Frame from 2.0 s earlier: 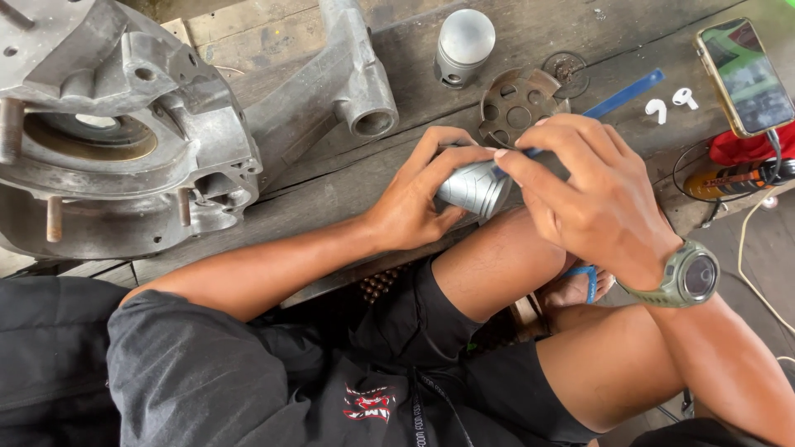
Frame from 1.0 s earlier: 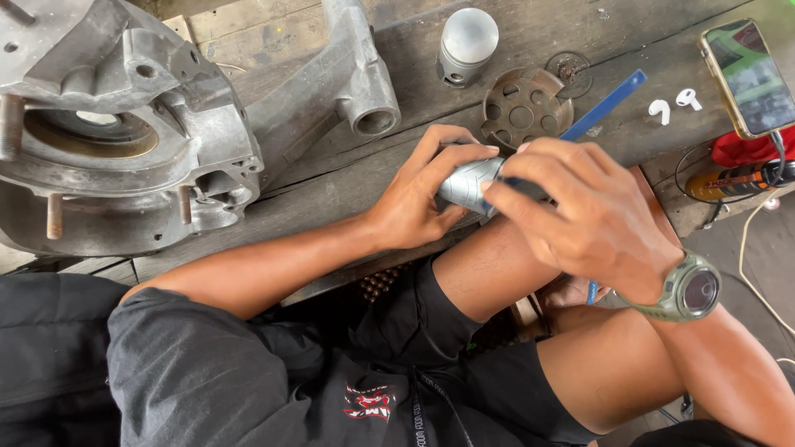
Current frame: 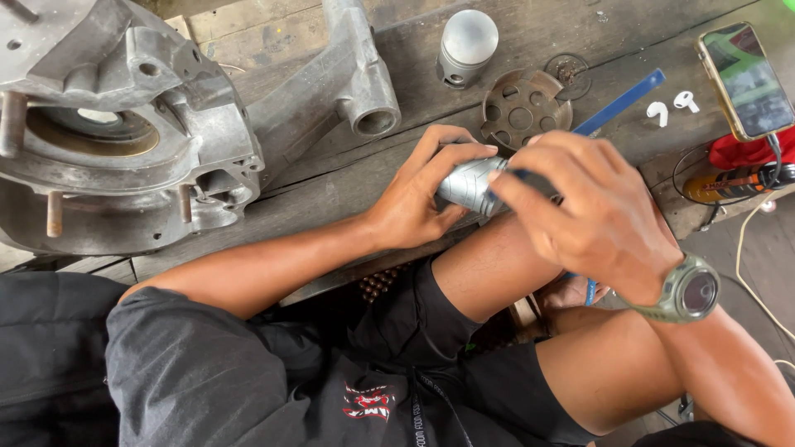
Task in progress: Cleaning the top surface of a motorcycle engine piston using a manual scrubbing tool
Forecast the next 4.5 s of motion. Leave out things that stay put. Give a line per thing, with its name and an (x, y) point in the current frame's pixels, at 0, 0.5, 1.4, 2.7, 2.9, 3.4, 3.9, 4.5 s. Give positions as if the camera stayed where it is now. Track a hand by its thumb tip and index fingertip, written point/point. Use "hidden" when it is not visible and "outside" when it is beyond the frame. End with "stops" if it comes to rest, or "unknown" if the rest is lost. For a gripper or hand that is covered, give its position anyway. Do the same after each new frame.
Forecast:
blue hacksaw blade: (581, 129) (570, 136) (588, 123) (583, 127) (557, 144) (578, 130) (588, 124) (568, 138)
right hand: (513, 181)/(499, 175) (502, 191)/(489, 188) (514, 170)/(499, 168) (512, 175)/(494, 171) (497, 196)/(479, 194) (505, 178)/(490, 177) (511, 170)/(494, 169) (501, 187)/(487, 183)

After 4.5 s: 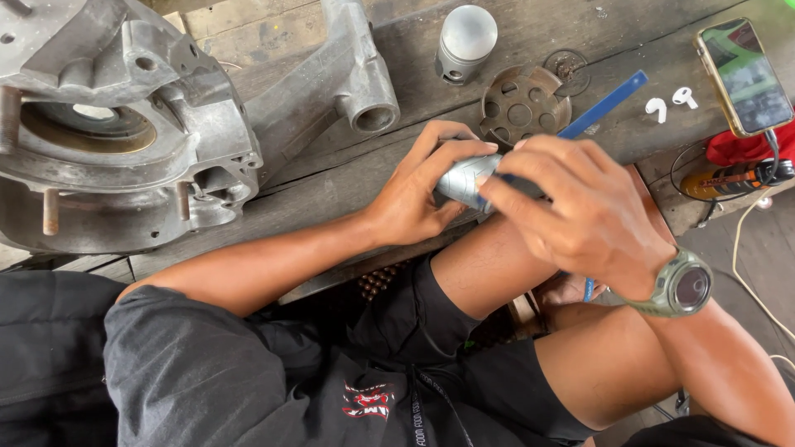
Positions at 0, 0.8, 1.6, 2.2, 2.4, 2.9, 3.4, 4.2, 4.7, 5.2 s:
blue hacksaw blade: (570, 133) (565, 135) (570, 132) (589, 119) (561, 140) (576, 129) (593, 120) (589, 123) (573, 135) (584, 126)
right hand: (502, 182)/(488, 178) (493, 190)/(482, 187) (496, 184)/(484, 179) (515, 163)/(495, 159) (493, 192)/(479, 189) (505, 175)/(487, 173) (520, 159)/(497, 159) (521, 163)/(497, 161) (510, 177)/(489, 174) (515, 167)/(496, 166)

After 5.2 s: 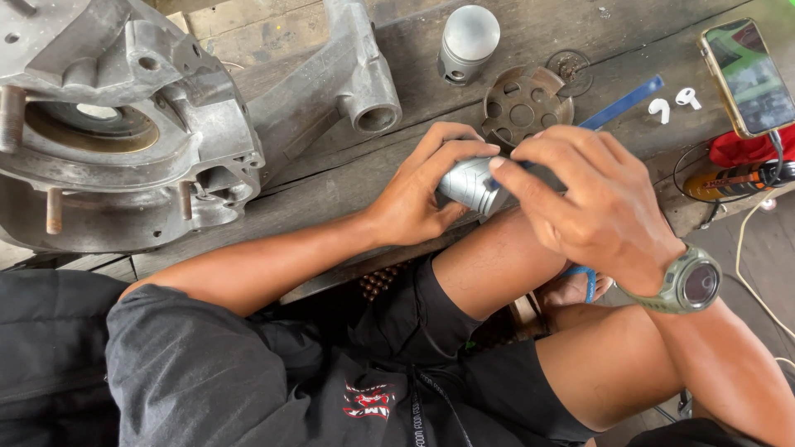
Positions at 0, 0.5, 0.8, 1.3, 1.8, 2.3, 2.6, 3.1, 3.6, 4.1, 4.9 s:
blue hacksaw blade: (586, 125) (596, 122) (601, 119) (587, 131) (579, 135) (602, 119) (590, 126) (600, 123) (572, 140) (592, 123) (602, 120)
right hand: (517, 167)/(498, 166) (524, 160)/(504, 159) (527, 155)/(507, 157) (517, 168)/(499, 169) (513, 174)/(495, 174) (534, 157)/(502, 155) (520, 166)/(497, 167) (526, 162)/(502, 158) (510, 178)/(488, 178) (522, 163)/(498, 162) (532, 154)/(505, 154)

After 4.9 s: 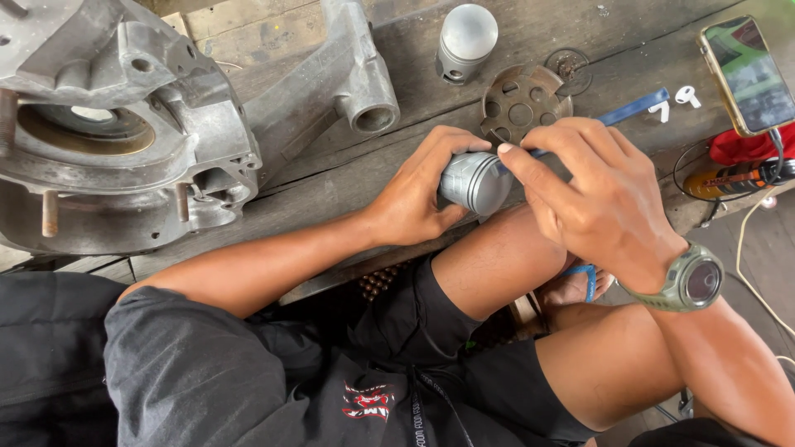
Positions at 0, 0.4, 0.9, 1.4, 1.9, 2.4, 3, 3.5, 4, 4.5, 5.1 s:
blue hacksaw blade: (602, 120) (601, 125) (576, 136) (581, 132) (597, 123) (574, 139) (600, 123) (573, 135) (580, 132) (599, 125) (583, 137)
right hand: (532, 155)/(504, 155) (529, 161)/(502, 157) (514, 173)/(492, 173) (517, 169)/(491, 169) (526, 160)/(498, 157) (511, 177)/(488, 177) (531, 159)/(498, 157) (515, 177)/(491, 175) (521, 171)/(488, 172) (531, 159)/(495, 155) (518, 174)/(488, 172)

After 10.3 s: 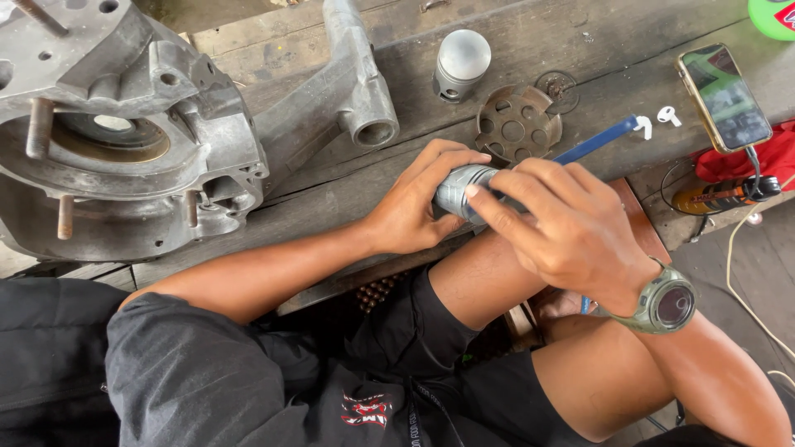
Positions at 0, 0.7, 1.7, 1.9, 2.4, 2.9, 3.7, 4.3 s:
blue hacksaw blade: (563, 159) (569, 157) (566, 160) (586, 144) (558, 162) (588, 145) (575, 155) (569, 158)
right hand: (506, 193)/(478, 187) (510, 190)/(480, 185) (502, 192)/(480, 187) (512, 174)/(486, 169) (503, 195)/(477, 190) (512, 172)/(487, 168) (507, 181)/(485, 179) (503, 188)/(480, 181)

